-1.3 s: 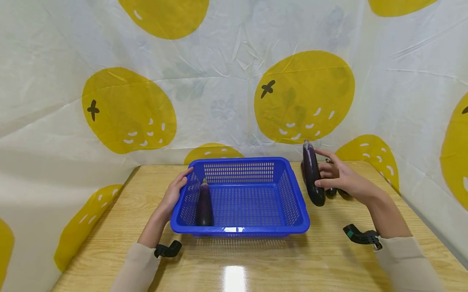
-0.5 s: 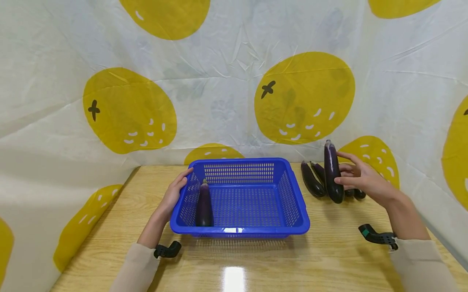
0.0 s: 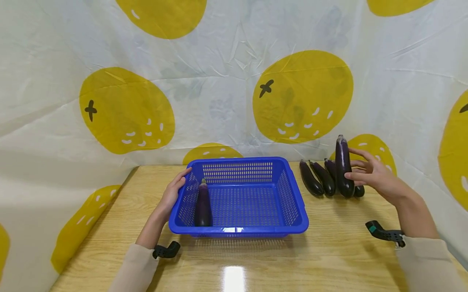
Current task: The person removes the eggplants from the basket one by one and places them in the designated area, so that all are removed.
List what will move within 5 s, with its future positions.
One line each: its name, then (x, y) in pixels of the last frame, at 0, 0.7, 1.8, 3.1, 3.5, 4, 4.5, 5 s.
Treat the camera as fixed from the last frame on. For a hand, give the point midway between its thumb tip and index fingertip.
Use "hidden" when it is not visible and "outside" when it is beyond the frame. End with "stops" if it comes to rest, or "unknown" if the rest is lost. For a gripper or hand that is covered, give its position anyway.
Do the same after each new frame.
slender dark eggplant: (344, 168) (364, 167) (356, 191) (340, 227) stops
right hand: (354, 162) (376, 161) (366, 182) (344, 212) (342, 211) (345, 210) (354, 201) (351, 188)

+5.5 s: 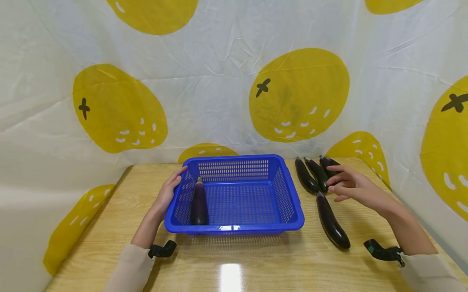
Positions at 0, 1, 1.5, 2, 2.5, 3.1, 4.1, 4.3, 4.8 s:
thick purple eggplant: (199, 204) (199, 204) (199, 204) (199, 204) (201, 205) (202, 202) (214, 187) (217, 183) (233, 179)
right hand: (335, 178) (249, 153) (217, 175) (206, 196) (202, 195) (200, 192) (213, 171) (217, 167) (236, 162)

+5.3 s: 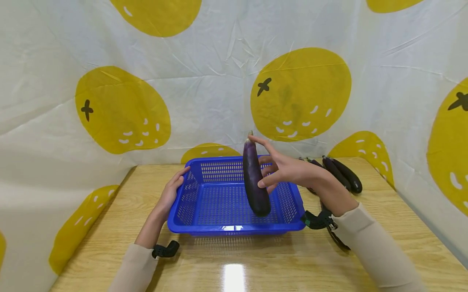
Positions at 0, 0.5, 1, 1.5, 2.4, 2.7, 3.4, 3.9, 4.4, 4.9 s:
thick purple eggplant: (254, 178) (282, 178) (306, 186) (323, 188) (349, 202) (354, 206) (355, 220) (354, 223) stops
right hand: (260, 160) (291, 159) (317, 168) (335, 172) (360, 184) (362, 189) (358, 203) (356, 203) stops

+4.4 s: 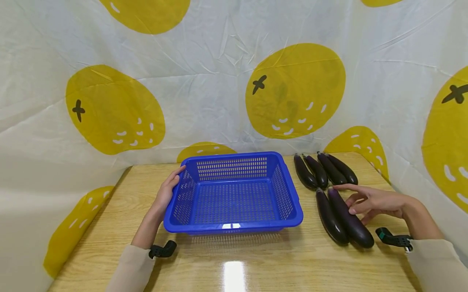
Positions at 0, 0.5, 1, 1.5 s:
right hand: (349, 199) (350, 198) (353, 195) (354, 186)

